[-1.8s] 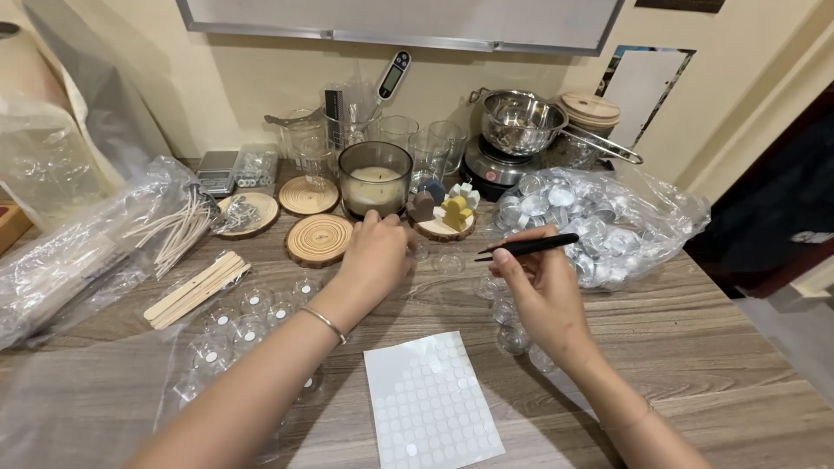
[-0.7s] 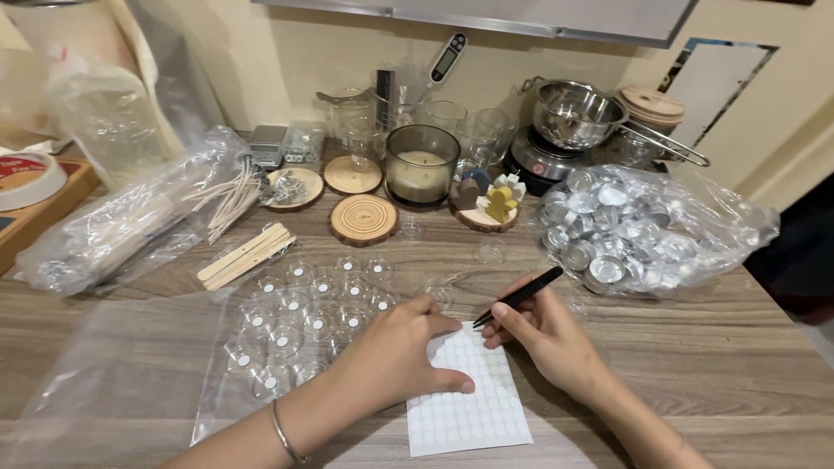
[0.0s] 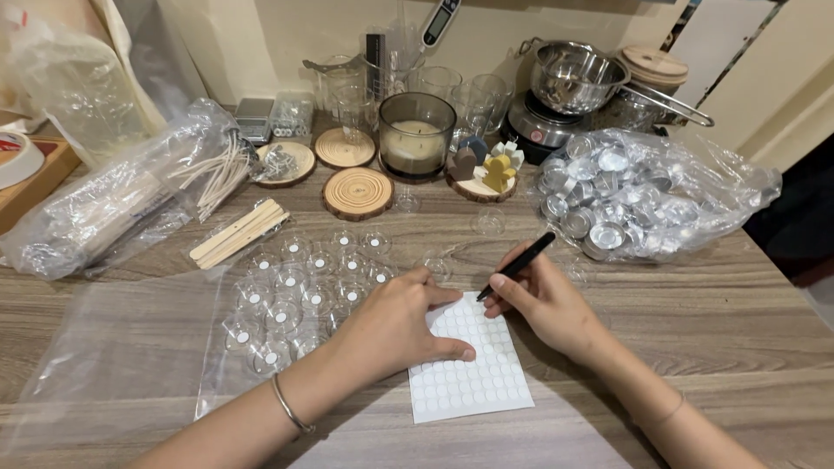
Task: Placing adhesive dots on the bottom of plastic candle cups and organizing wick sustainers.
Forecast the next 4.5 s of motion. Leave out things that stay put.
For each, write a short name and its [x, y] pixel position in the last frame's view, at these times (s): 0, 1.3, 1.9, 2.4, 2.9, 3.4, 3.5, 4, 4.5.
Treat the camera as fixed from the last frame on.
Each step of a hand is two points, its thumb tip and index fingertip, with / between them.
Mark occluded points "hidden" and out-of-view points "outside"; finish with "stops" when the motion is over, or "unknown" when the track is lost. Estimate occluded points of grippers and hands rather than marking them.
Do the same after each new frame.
black tweezers: [517, 264] [480, 230] [462, 243] [462, 243] [602, 193] [607, 193] [601, 194] [593, 201] [569, 239]
white sheet of adhesive dots: [467, 358] [466, 355] [466, 355] [466, 355] [468, 352] [491, 378] stops
clear plastic candle cup: [437, 267] [436, 268] [432, 268] [431, 266] [418, 262] stops
clear plastic candle cup: [490, 223] [490, 223] [490, 223] [490, 223] [490, 223] [490, 223] [493, 224] [475, 258] [462, 273]
white adhesive dot: hidden [437, 265] [435, 270] [435, 268] [418, 264] stops
left hand: [469, 366]/[450, 296] [440, 292]/[424, 250] [437, 291]/[422, 252] [435, 288]/[421, 252] [494, 368]/[465, 301] [491, 266]/[494, 248] [486, 242]/[489, 219] [439, 256]/[457, 253] [510, 380]/[495, 322]
right hand: [497, 277]/[498, 272] [459, 243]/[466, 235] [445, 259]/[453, 258] [442, 261]/[450, 262] [566, 202]/[572, 200] [572, 197]/[580, 194] [565, 200]/[573, 198] [558, 209]/[569, 204] [542, 247]/[539, 250]

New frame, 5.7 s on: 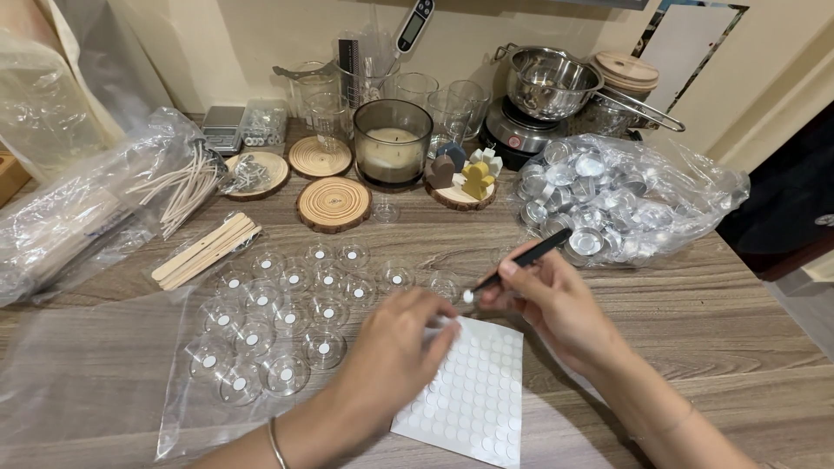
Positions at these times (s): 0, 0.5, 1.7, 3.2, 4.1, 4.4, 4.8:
black tweezers: [524, 259] [487, 251] [556, 235] [503, 292] [494, 245] [481, 250] [469, 262]
clear plastic candle cup: [440, 288] [440, 288] [389, 261] [385, 253] stops
clear plastic candle cup: [384, 211] [384, 211] [384, 211] [384, 211] [439, 284] stops
white adhesive dot: [468, 296] [442, 288] [388, 262] [385, 253] stops
left hand: [457, 335]/[450, 319] [450, 313]/[429, 268] [413, 270]/[360, 219] [479, 376]/[456, 319] [453, 307]/[426, 254] [449, 306]/[425, 264] [448, 305]/[428, 265]
right hand: [504, 267]/[499, 274] [464, 266]/[470, 258] [522, 245]/[527, 235] [485, 309]/[486, 303] [471, 258]/[476, 254] [458, 267]/[465, 255] [448, 277]/[456, 274]

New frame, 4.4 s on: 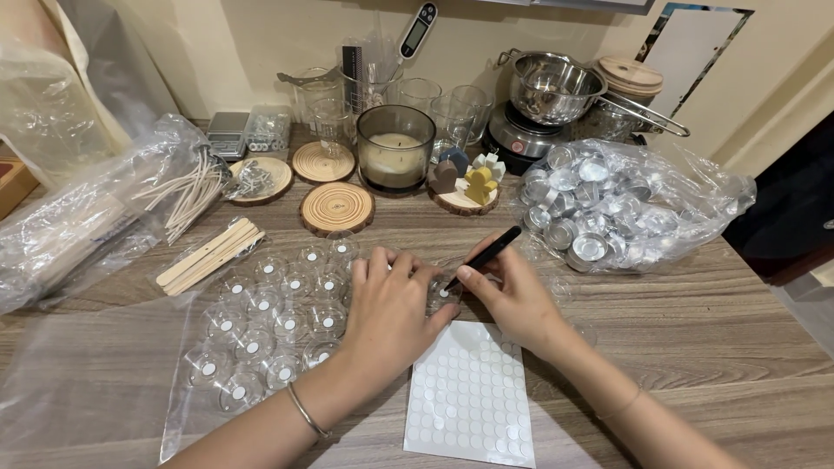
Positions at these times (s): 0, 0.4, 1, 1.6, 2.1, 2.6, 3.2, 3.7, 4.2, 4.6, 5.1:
black tweezers: [485, 257] [472, 268] [624, 214] [608, 219] [524, 270] [509, 289] [523, 266] [496, 251] [494, 251] [493, 254] [491, 262]
white sheet of adhesive dots: [469, 392] [469, 392] [469, 392] [469, 392] [469, 392] [461, 380] stops
clear plastic candle cup: [443, 292] [441, 290] [427, 276] [410, 265] [396, 256] stops
clear plastic candle cup: hidden hidden [515, 263] [492, 264] [461, 291] stops
white adhesive dot: [444, 292] [445, 291] hidden hidden hidden [396, 256] stops
white adhesive dot: hidden hidden hidden hidden hidden hidden [477, 309] [459, 288] stops
left hand: [452, 313]/[428, 270] [452, 312]/[432, 271] [440, 300]/[432, 239] [486, 272]/[485, 260] [480, 341]/[469, 316] [486, 380]/[466, 313] [485, 380]/[460, 320] [464, 312]/[447, 259] [465, 311]/[445, 258] [467, 309]/[448, 261] [466, 311]/[449, 265]
right hand: [461, 273]/[468, 262] [452, 284]/[459, 281] [588, 220]/[600, 214] [574, 227]/[584, 223] [504, 282]/[501, 278] [491, 307]/[494, 300] [506, 277]/[506, 278] [473, 268]/[480, 264] [472, 266]/[481, 256] [471, 270]/[482, 257] [469, 280]/[477, 270]

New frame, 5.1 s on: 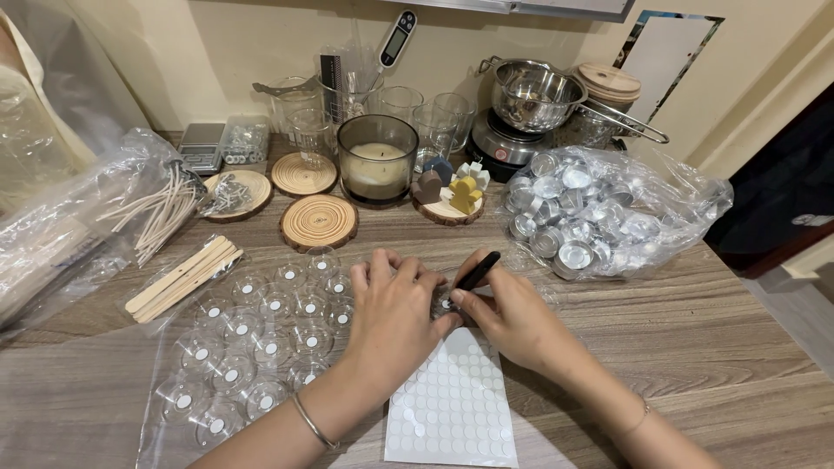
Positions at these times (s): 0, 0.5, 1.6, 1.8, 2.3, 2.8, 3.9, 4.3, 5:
black tweezers: [474, 276] [592, 229] [512, 273] [493, 294] [487, 290] [500, 261] [447, 276] [565, 226] [532, 264]
white sheet of adhesive dots: [450, 396] [450, 396] [451, 394] [428, 389] [425, 389] [420, 391] [425, 392] [425, 392] [454, 391]
clear plastic candle cup: [443, 302] hidden [369, 298] stops
white adhesive dot: [446, 304] hidden [369, 298] stops
white adhesive dot: hidden hidden hidden hidden hidden [445, 300] [419, 301] [415, 299] [409, 295]
left hand: [451, 327]/[432, 280] [387, 290]/[380, 252] [489, 386]/[452, 335] [466, 383]/[438, 324] [462, 385]/[431, 329] [447, 339]/[428, 327] [423, 318]/[405, 279] [414, 314]/[401, 262] [485, 388]/[460, 340]
right hand: [453, 295]/[460, 285] [563, 234]/[568, 230] [489, 290]/[492, 285] [474, 312]/[478, 308] [469, 302]/[472, 302] [477, 271]/[476, 275] [428, 292]/[433, 285] [531, 235]/[539, 228] [508, 284]/[512, 282]

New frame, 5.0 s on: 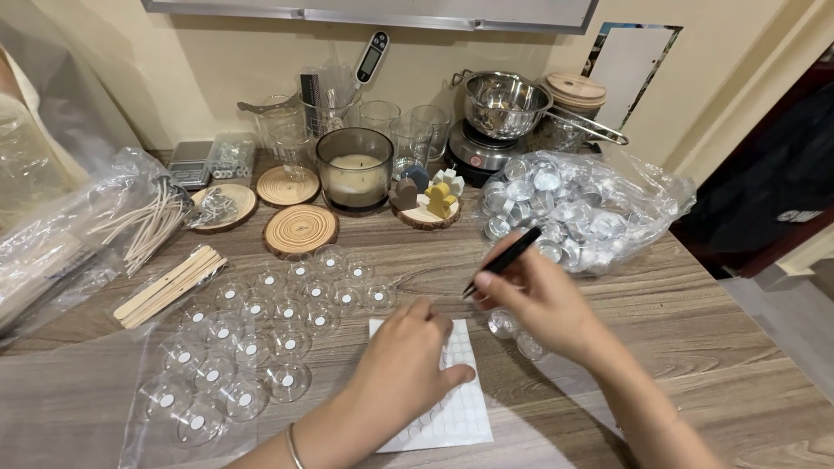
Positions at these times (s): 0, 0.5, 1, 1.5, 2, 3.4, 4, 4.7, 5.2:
black tweezers: [503, 261] [482, 287] [484, 282] [566, 222] [509, 251] [554, 227] [575, 220] [468, 285] [454, 293]
white sheet of adhesive dots: [430, 384] [414, 378] [415, 378] [391, 375] stops
clear plastic candle cup: [503, 323] [503, 323] [503, 323] [504, 324] [445, 304] [406, 272] [377, 266] stops
clear plastic candle cup: hidden hidden hidden hidden hidden hidden [495, 271] [412, 294] [413, 294]
white adhesive dot: hidden hidden [461, 331] [505, 251] [463, 289] [408, 270] [377, 265] stops
left hand: [462, 381]/[439, 337] [452, 385]/[439, 329] [453, 384]/[438, 332] [506, 347]/[492, 294] [451, 320]/[434, 290] [416, 281]/[392, 260] [474, 278]/[486, 255] [400, 309]/[403, 290] [423, 370]/[407, 330]
right hand: [480, 280]/[485, 279] [467, 309]/[471, 298] [467, 306]/[471, 301] [540, 228]/[542, 227] [484, 266]/[490, 264] [524, 236]/[533, 230] [544, 222]/[557, 218] [448, 296]/[450, 295] [435, 309]/[440, 305]

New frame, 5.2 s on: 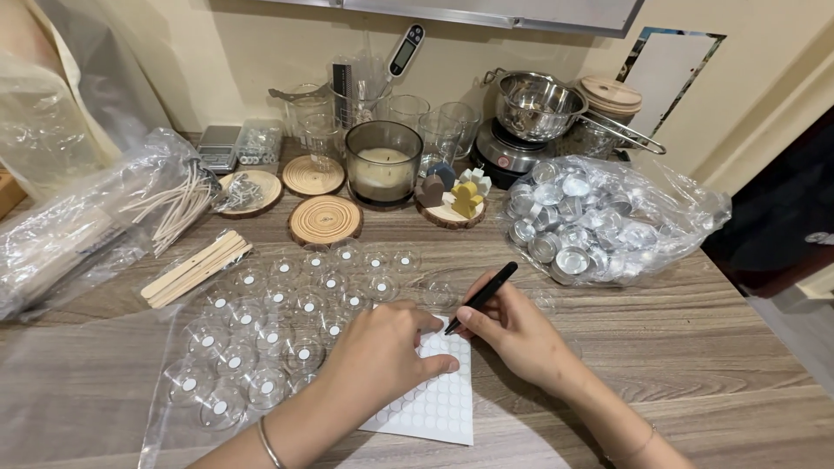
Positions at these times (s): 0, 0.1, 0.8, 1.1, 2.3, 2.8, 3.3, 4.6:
black tweezers: [481, 297] [481, 297] [504, 264] [491, 268] [587, 238] [568, 256] [505, 268] [501, 296]
white sheet of adhesive dots: [418, 377] [420, 378] [420, 377] [420, 377] [420, 377] [420, 377] [440, 397] [429, 389]
clear plastic candle cup: [439, 294] [439, 294] [444, 295] [447, 298] [415, 276] [411, 274] stops
clear plastic candle cup: [548, 305] [548, 305] [548, 305] [548, 305] [548, 305] [550, 302] [481, 306] [468, 307]
white adhesive dot: hidden hidden [450, 291] [448, 299] [415, 277] [411, 275] stops
left hand: [448, 373]/[432, 331] [449, 372]/[432, 330] [456, 320]/[434, 268] [454, 325]/[436, 281] [414, 288]/[415, 256] [438, 303]/[432, 274] [454, 369]/[442, 329] [451, 362]/[452, 341]
right hand: [461, 312]/[466, 308] [462, 312]/[467, 308] [481, 273]/[482, 273] [466, 281]/[475, 278] [555, 245]/[568, 237] [540, 264]/[552, 267] [482, 280]/[483, 271] [485, 314]/[486, 309]

